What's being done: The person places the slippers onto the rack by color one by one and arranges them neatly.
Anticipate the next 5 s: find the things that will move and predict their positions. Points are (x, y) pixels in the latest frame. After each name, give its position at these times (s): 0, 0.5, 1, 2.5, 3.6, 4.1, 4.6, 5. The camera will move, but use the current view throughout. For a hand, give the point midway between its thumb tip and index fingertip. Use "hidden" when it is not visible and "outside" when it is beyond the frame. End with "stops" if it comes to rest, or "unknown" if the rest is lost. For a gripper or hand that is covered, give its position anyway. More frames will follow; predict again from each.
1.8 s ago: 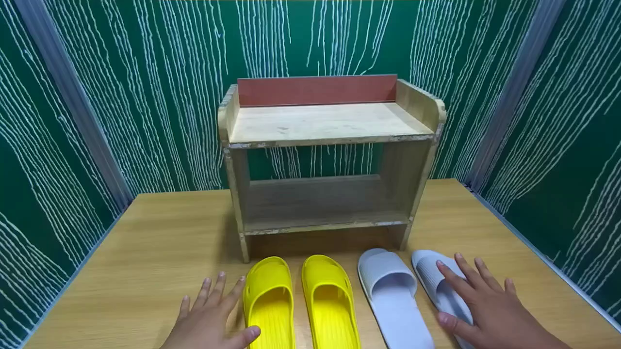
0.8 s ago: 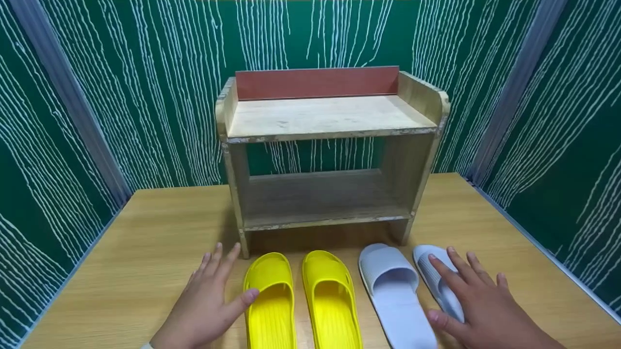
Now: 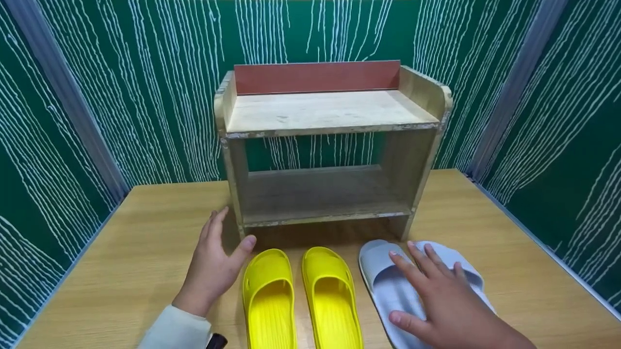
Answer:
left hand: (255, 219) (246, 202) (249, 196) (250, 213) stops
right hand: (398, 280) (370, 281) (350, 279) (299, 303) (300, 342) unknown

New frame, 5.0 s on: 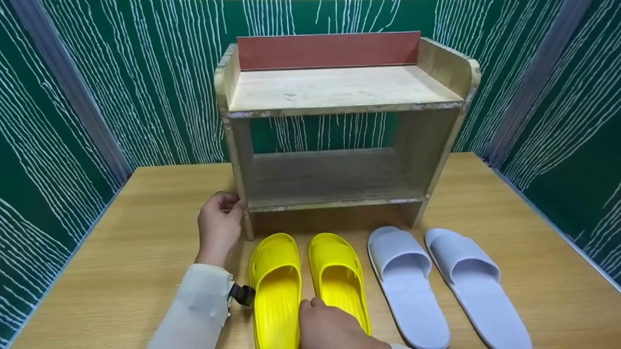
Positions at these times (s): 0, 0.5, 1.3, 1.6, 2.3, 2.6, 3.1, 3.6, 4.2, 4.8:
yellow rubber slipper: (277, 289) (277, 289) (277, 289) (276, 289) (274, 288) (273, 288) (272, 286) (271, 284) (275, 280) (279, 273)
right hand: (309, 335) (314, 340) (312, 343) (311, 345) (303, 340) (296, 342) (296, 340) (299, 333) (307, 319) (308, 291)

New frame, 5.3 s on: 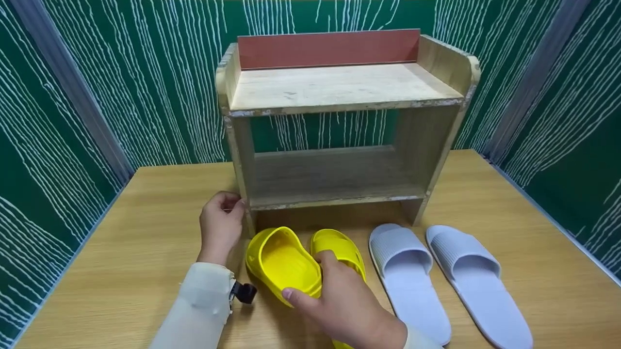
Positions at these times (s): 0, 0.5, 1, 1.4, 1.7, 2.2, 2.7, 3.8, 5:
yellow rubber slipper: (284, 265) (286, 261) (290, 257) (295, 254) (298, 251) (309, 241) (318, 227) (313, 205) (300, 190)
right hand: (311, 273) (310, 271) (314, 261) (319, 254) (325, 250) (340, 241) (353, 230) (346, 213) (327, 202)

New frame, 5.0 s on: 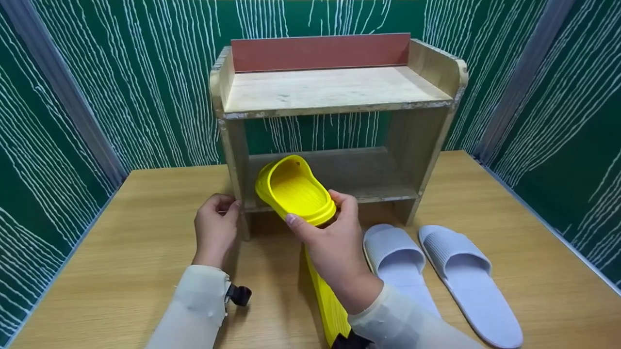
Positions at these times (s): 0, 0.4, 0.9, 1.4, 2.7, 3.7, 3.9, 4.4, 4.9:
yellow rubber slipper: (294, 191) (291, 186) (289, 181) (286, 177) (277, 176) (273, 179) (273, 180) (272, 180) (273, 185)
right hand: (321, 202) (315, 198) (310, 191) (306, 186) (293, 186) (291, 197) (291, 199) (291, 201) (304, 197)

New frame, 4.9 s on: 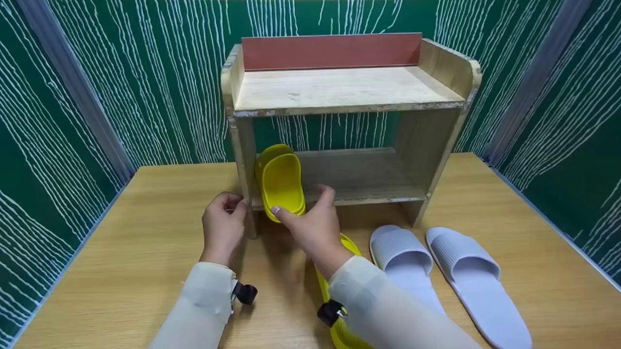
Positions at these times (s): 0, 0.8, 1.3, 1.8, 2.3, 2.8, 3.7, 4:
right hand: (312, 196) (334, 214) (355, 239) (369, 251) (367, 257) (362, 270) (366, 321) (369, 329)

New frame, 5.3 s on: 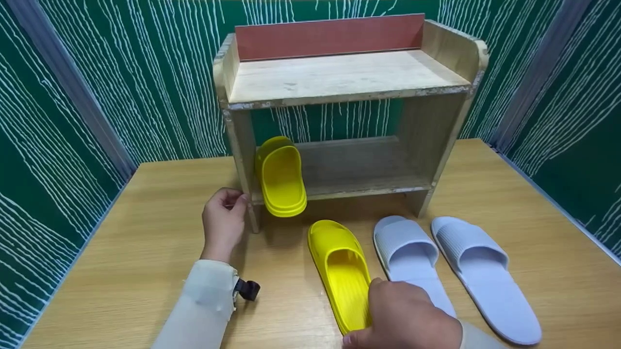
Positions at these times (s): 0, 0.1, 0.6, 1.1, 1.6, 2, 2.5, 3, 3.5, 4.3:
yellow rubber slipper: (344, 279) (343, 278) (344, 270) (351, 259) (355, 247) (354, 242) (359, 235) (367, 236) (383, 229) (381, 175)
right hand: (372, 327) (373, 327) (382, 308) (388, 281) (392, 259) (389, 254) (395, 232) (404, 227) (429, 217) (435, 172)

